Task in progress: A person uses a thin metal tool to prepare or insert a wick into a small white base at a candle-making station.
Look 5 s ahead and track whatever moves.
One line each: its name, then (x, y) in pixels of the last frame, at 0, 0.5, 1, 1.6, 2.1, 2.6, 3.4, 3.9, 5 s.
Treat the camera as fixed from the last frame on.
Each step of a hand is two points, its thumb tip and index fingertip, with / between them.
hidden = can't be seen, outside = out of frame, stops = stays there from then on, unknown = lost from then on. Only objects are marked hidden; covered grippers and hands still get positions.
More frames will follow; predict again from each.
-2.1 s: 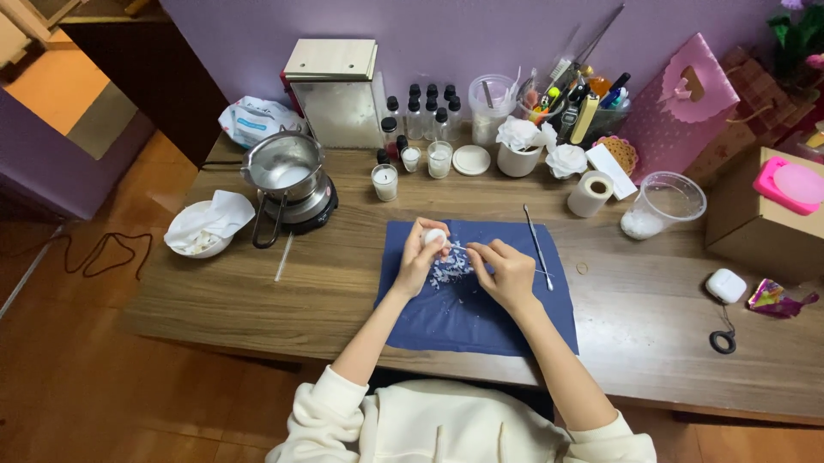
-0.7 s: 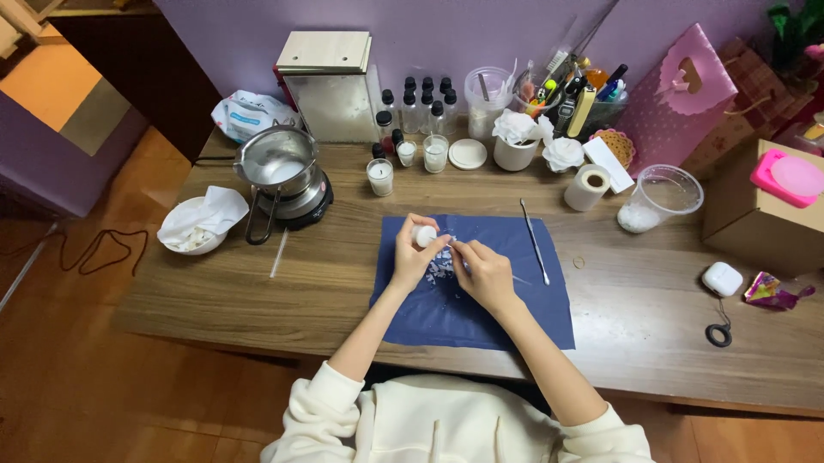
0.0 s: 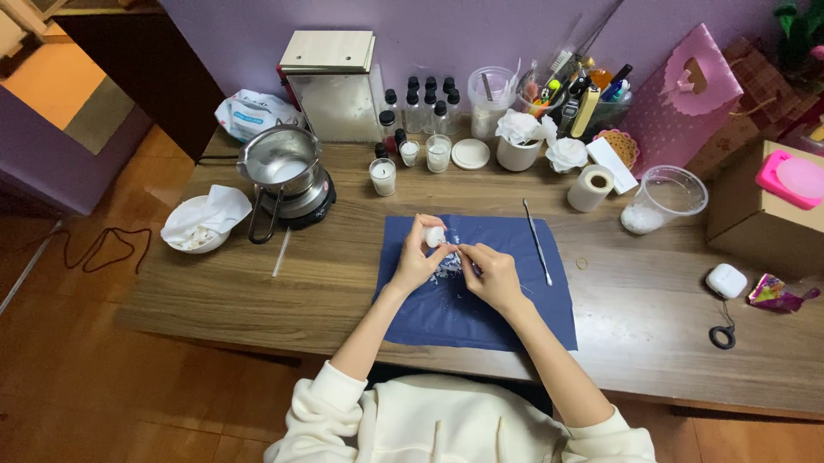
thin metal carving tool: (474, 258) (477, 255) (471, 256) (468, 263) (469, 266) (474, 256) (473, 256) (471, 260) (491, 269)
left hand: (455, 244)/(439, 228) (454, 239)/(441, 228) (426, 223)/(442, 219) (421, 223)/(441, 232) (426, 225)/(443, 237) (431, 227)/(433, 214) (437, 229)/(442, 228) (452, 252)/(443, 228) (458, 251)/(445, 250)

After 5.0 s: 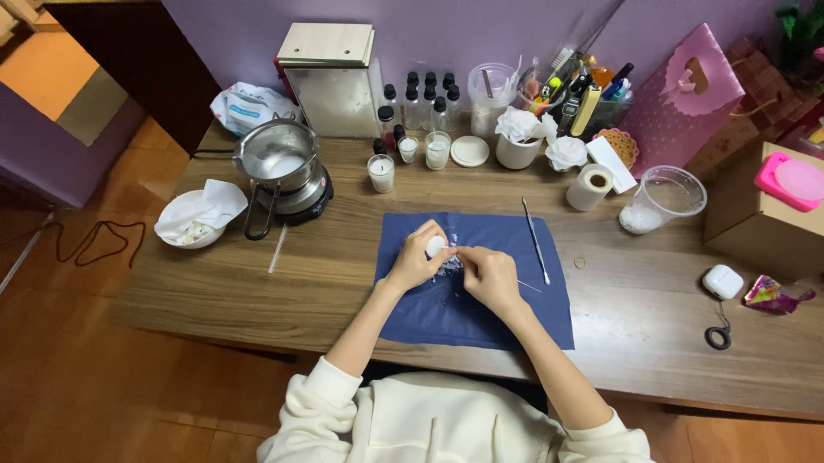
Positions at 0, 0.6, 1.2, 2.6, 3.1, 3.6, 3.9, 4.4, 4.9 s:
left hand: (457, 248)/(444, 247) (453, 254)/(442, 260) (458, 255)/(446, 238) (454, 250)/(448, 253) (453, 252)/(449, 245) (449, 246)/(446, 249) (448, 253)/(450, 252) (439, 245)/(442, 232) (440, 246)/(439, 234)

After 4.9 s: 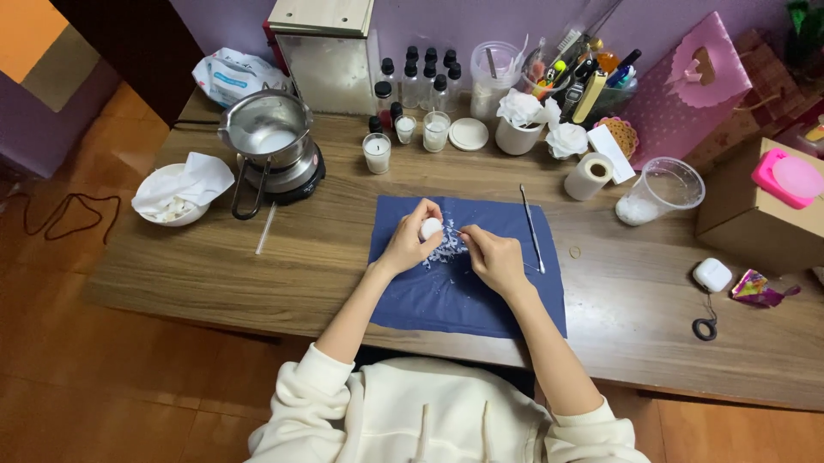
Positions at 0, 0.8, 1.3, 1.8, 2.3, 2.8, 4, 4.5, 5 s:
thin metal carving tool: (484, 247) (487, 249) (490, 250) (492, 255) (494, 254) (494, 253) (498, 252) stops
left hand: (439, 232)/(439, 220) (440, 239)/(438, 215) (452, 241)/(452, 217) (448, 246)/(448, 230) (447, 250)/(445, 235) (441, 250)/(439, 243) (450, 245)/(445, 220) (451, 245)/(445, 225) (448, 240)/(444, 232)
right hand: (464, 232)/(461, 237) (460, 235)/(460, 242) (463, 238)/(462, 241) (462, 244)/(461, 247) (463, 244)/(462, 249) (461, 249)/(459, 254) (466, 236)/(465, 243) stops

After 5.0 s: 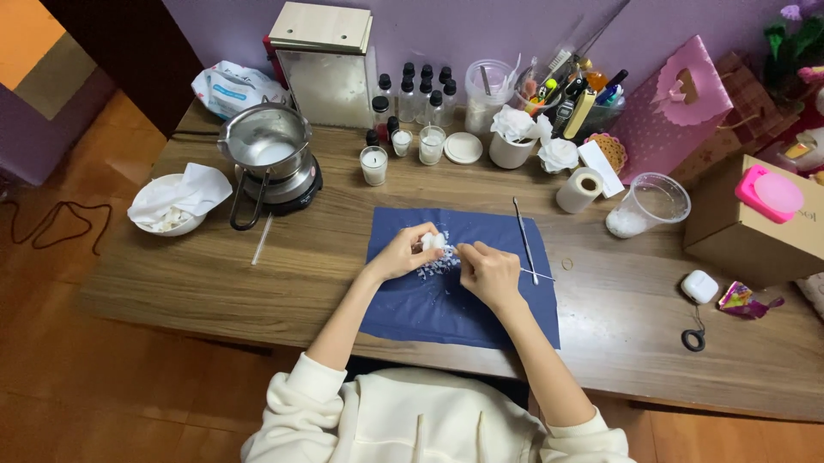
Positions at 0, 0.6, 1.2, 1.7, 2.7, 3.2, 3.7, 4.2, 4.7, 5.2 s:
thin metal carving tool: (497, 262) (488, 252) (483, 262) (483, 251) (494, 257) (480, 259) (484, 255) stops
left hand: (444, 251)/(440, 243) (442, 241)/(439, 215) (447, 251)/(443, 226) (445, 246)/(446, 228) (443, 253)/(442, 227) (452, 250)/(442, 239) (454, 254)/(444, 246) (451, 245)/(441, 244) (456, 249)/(443, 247) (447, 240)/(436, 245)
right hand: (465, 248)/(461, 255) (465, 237)/(460, 243) (445, 257)/(452, 231) (465, 244)/(461, 238) (464, 247)/(457, 242) (472, 267)/(460, 247) (482, 262)/(468, 253) (478, 257)/(474, 262) stops

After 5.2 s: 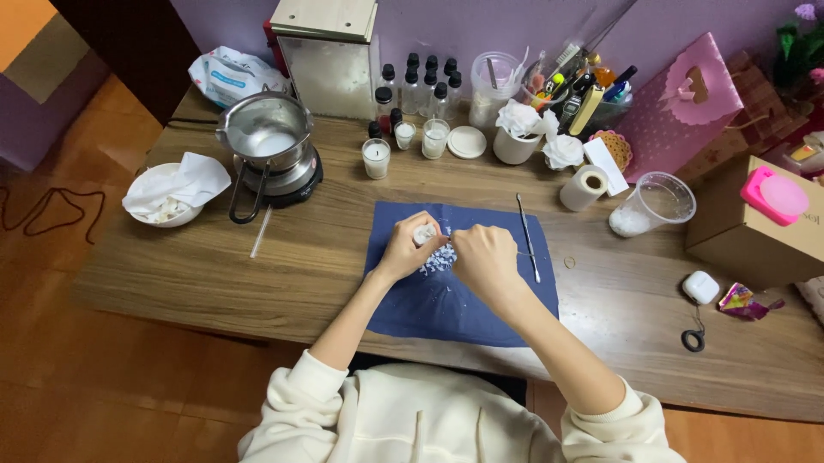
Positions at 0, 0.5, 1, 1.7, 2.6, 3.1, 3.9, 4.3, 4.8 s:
small white flower-shaped candle: (424, 234) (420, 232) (417, 228) (411, 230) (433, 235) (443, 247) (438, 243) stops
thin metal carving tool: (484, 247) (478, 242) (485, 243) (483, 246) (459, 250) (476, 225) (459, 240) (449, 244) (451, 242)
left hand: (450, 235)/(438, 239) (448, 232)/(436, 238) (447, 232)/(435, 236) (440, 229)/(437, 229) (443, 248)/(446, 229) (459, 255)/(454, 254) (430, 230)/(446, 225) (423, 218)/(445, 241) (431, 216)/(444, 246)
right hand: (481, 253)/(473, 260) (477, 252)/(462, 244) (466, 239)/(452, 236) (472, 238)/(463, 234) (442, 242)/(436, 234) (460, 226)/(456, 238) (446, 239)/(456, 245) (438, 252)/(447, 268) (438, 251)/(451, 270)

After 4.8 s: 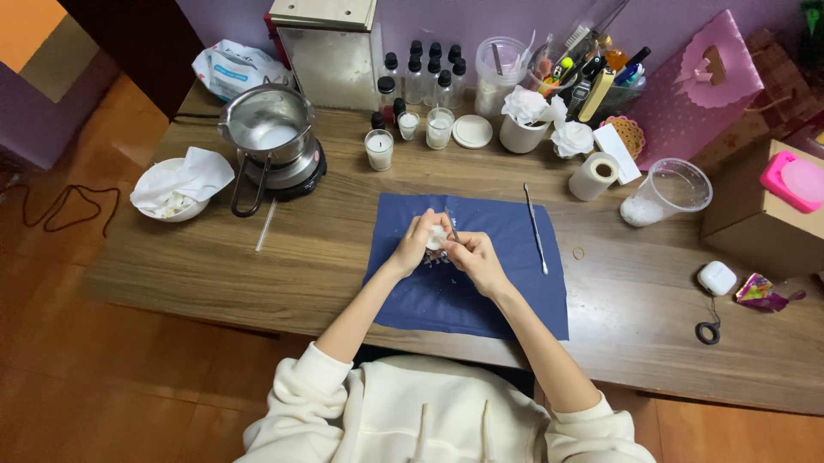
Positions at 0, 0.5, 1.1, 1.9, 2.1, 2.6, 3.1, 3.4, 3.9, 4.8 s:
small white flower-shaped candle: (435, 237) (413, 205) (421, 210) (417, 211) (418, 213) (420, 217) (417, 219) (410, 222) (409, 228) (410, 219)
thin metal carving tool: (455, 233) (466, 231) (474, 241) (472, 244) (474, 248) (476, 254) (458, 257) (451, 267) (449, 279) (452, 270)
left hand: (434, 207)/(448, 237) (401, 194)/(417, 189) (407, 194)/(429, 193) (444, 218)/(423, 199) (443, 219)/(424, 204) (438, 220)/(425, 210) (413, 203)/(429, 208) (401, 194)/(428, 216) (395, 197)/(418, 225) (401, 186)/(423, 193)
right hand: (441, 242)/(454, 261) (462, 230)/(458, 226) (455, 228)/(451, 225) (458, 233)/(447, 227) (458, 236)/(447, 229) (457, 247)/(447, 232) (444, 248)/(434, 239) (435, 248)/(422, 240) (425, 251)/(416, 239) (428, 241)/(419, 232)

